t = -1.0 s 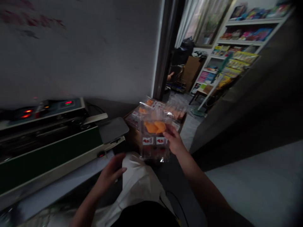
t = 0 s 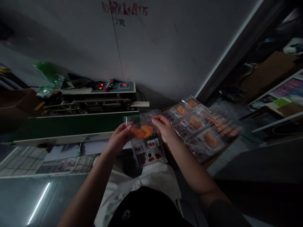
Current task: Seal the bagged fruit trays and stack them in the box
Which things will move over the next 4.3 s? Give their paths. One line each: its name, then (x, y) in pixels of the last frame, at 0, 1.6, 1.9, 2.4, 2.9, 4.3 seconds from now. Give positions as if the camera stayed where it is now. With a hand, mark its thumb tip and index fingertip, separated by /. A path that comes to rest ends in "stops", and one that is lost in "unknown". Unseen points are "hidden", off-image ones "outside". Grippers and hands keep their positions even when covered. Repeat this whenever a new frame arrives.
bagged clear fruit tray: (146, 144) (140, 125) (134, 126) (119, 128) (97, 123) (97, 123)
bagged clear fruit tray: (191, 128) (191, 128) (191, 128) (191, 128) (189, 125) (144, 119)
left hand: (132, 125)/(133, 123) (131, 106)/(129, 109) (125, 106)/(124, 110) (107, 114)/(104, 113) unknown
right hand: (152, 120)/(154, 120) (146, 110)/(146, 108) (141, 111)/(141, 108) (129, 112)/(130, 107) (199, 116)/(200, 118) (151, 108)/(151, 105)

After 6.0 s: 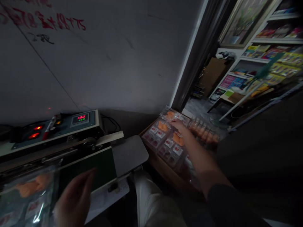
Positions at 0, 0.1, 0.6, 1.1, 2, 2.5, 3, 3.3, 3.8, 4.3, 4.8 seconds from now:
bagged clear fruit tray: (174, 147) (175, 146) hidden (91, 190) (49, 203) hidden hidden hidden hidden hidden hidden
bagged clear fruit tray: hidden hidden hidden (175, 148) (175, 148) (175, 148) (174, 146) (148, 132) (122, 171) (119, 170) (107, 174)
left hand: (93, 178)/(93, 173) (115, 169)/(115, 165) (131, 134)/(129, 131) (102, 150)/(103, 151) (80, 154)/(81, 157) unknown
right hand: (169, 122)/(170, 123) (171, 119)/(171, 120) (155, 118)/(154, 112) (128, 142)/(126, 136) (109, 145)/(110, 141) (150, 128)/(150, 126) (169, 116)/(169, 117) (158, 122)/(162, 119) (127, 144)/(129, 131) (126, 142)/(124, 137) (115, 145)/(114, 140)

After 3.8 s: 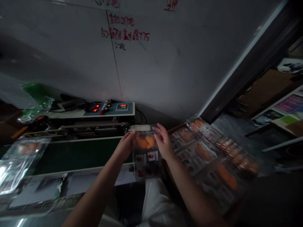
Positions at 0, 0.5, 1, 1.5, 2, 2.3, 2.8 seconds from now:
bagged clear fruit tray: (146, 155) (141, 154) (130, 154) (118, 159) (141, 156) (141, 153) (141, 159)
left hand: (139, 132)/(138, 133) (133, 132)/(131, 135) (121, 132)/(120, 135) unknown
right hand: (155, 134)/(158, 124) (152, 134)/(150, 129) (142, 133)/(141, 129) (132, 137)/(132, 134) (153, 135)/(152, 131) (152, 133)/(151, 129) (153, 137)/(152, 131)

